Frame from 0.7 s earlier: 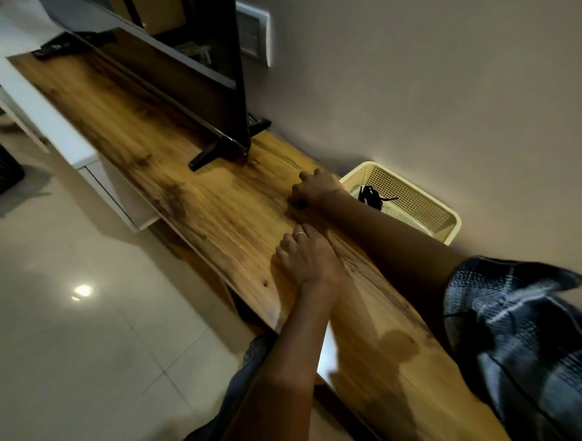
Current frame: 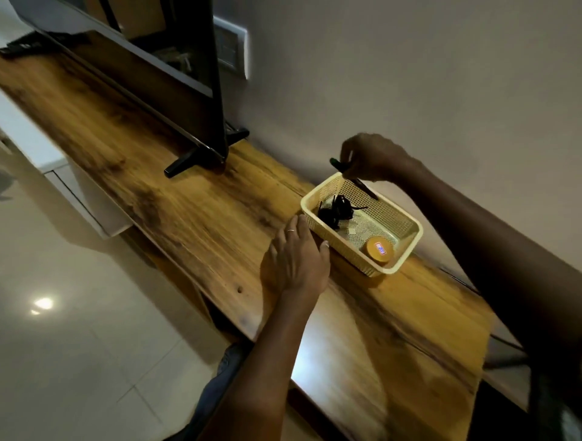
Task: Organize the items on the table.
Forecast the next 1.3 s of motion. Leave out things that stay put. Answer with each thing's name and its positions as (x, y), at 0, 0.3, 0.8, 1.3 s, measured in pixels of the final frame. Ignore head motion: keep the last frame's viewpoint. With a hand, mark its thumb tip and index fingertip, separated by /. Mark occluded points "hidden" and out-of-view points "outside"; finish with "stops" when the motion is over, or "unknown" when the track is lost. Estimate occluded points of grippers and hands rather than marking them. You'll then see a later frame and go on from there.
slim dark-handled knife: (354, 179) (391, 220) (381, 231) (374, 238)
left hand: (324, 235)/(299, 208) (353, 245)/(331, 211) (356, 253)/(335, 218) (356, 253)/(335, 217)
right hand: (346, 174)/(344, 165) (379, 212)/(380, 204) (364, 220)/(369, 210) (353, 230)/(353, 218)

